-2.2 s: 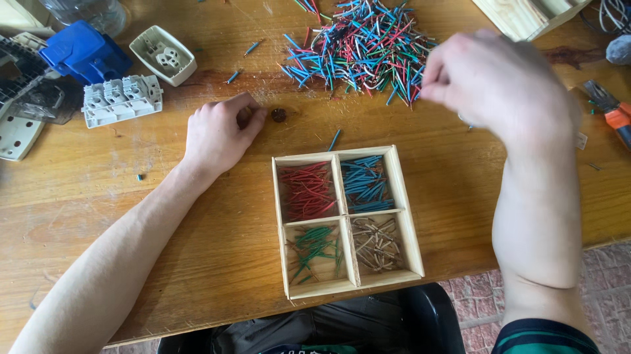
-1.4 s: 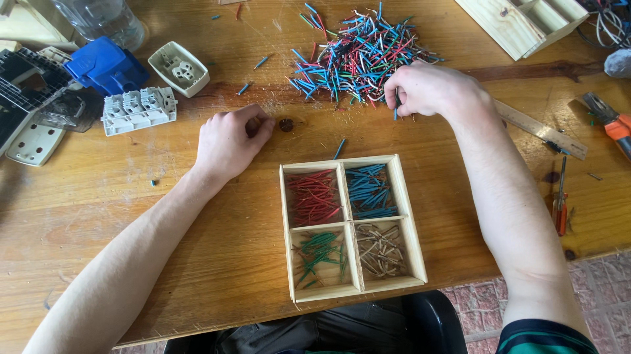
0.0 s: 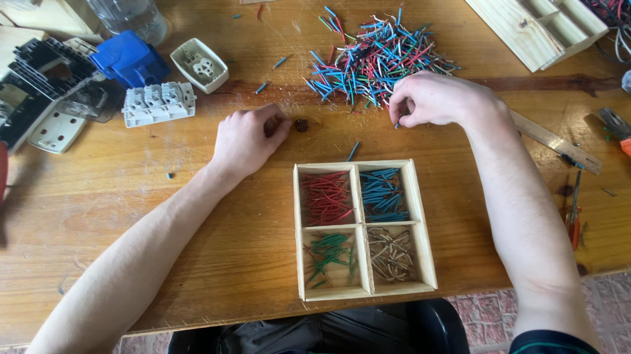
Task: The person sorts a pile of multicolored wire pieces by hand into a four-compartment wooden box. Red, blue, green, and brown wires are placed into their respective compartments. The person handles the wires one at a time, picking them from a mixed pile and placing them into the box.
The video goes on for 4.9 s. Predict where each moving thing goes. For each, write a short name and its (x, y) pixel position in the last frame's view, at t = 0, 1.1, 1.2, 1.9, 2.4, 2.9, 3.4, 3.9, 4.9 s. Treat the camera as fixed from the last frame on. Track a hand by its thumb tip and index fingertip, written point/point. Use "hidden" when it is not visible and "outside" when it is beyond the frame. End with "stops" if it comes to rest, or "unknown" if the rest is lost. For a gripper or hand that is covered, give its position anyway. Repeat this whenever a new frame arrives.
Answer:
green wire piece: hidden hidden hidden hidden (424, 102) (408, 93) (331, 232) hidden hidden
right hand: (401, 124)/(399, 123) (393, 166)/(372, 152) (404, 133)/(393, 123) (415, 116)/(432, 119) (424, 114)/(435, 113) (413, 105)/(407, 95) (352, 239)/(359, 237) (357, 272)/(365, 256) (399, 118)/(391, 103)

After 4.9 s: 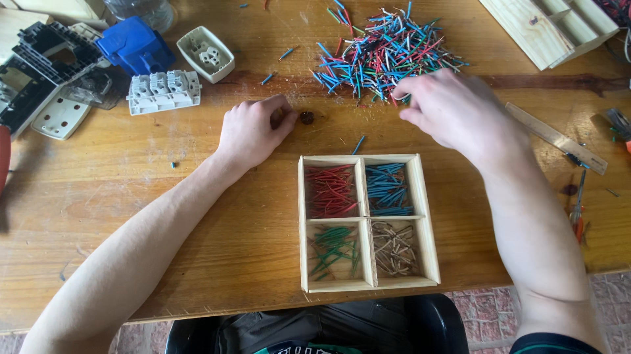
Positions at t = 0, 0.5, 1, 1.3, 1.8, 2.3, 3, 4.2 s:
green wire piece: hidden hidden (368, 93) (371, 93) (361, 157) (349, 238) hidden hidden
right hand: (404, 112)/(397, 97) (376, 97)/(370, 100) (381, 100)/(384, 107) (382, 100)/(386, 107) (381, 166)/(382, 169) (355, 234)/(354, 236) (360, 112)/(354, 99) (410, 187)/(407, 192)

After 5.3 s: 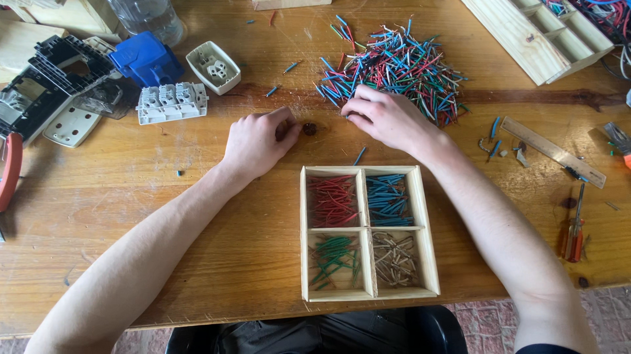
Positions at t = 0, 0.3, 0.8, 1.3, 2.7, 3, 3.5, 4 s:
blue wire piece: hidden hidden hidden hidden (351, 126) (365, 138) hidden hidden
left hand: (295, 130)/(288, 128) (299, 126)/(289, 129) (304, 120)/(285, 131) (302, 129)/(289, 129) stops
right hand: (350, 117)/(344, 114) (346, 117)/(345, 114) (388, 193)/(386, 187) (361, 124)/(356, 125) (361, 131)/(358, 131) (376, 141)/(359, 127) (387, 172)/(388, 177) (363, 103)/(368, 99)

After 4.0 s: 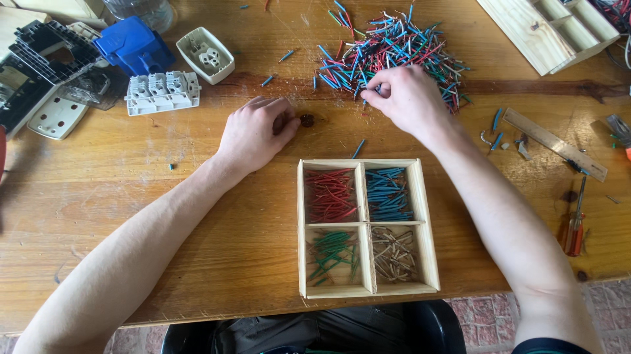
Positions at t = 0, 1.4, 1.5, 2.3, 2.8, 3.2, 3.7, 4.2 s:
blue wire piece: (373, 89) (388, 193) hidden hidden hidden hidden hidden hidden
blue wire piece: hidden (372, 98) (372, 98) (369, 96) (390, 199) hidden hidden hidden
right hand: (363, 94)/(367, 90) (400, 195)/(411, 199) (390, 160)/(395, 165) (376, 100)/(379, 104) (404, 196)/(413, 200) (402, 176)/(410, 180) (376, 90)/(384, 89) (385, 94)/(393, 97)

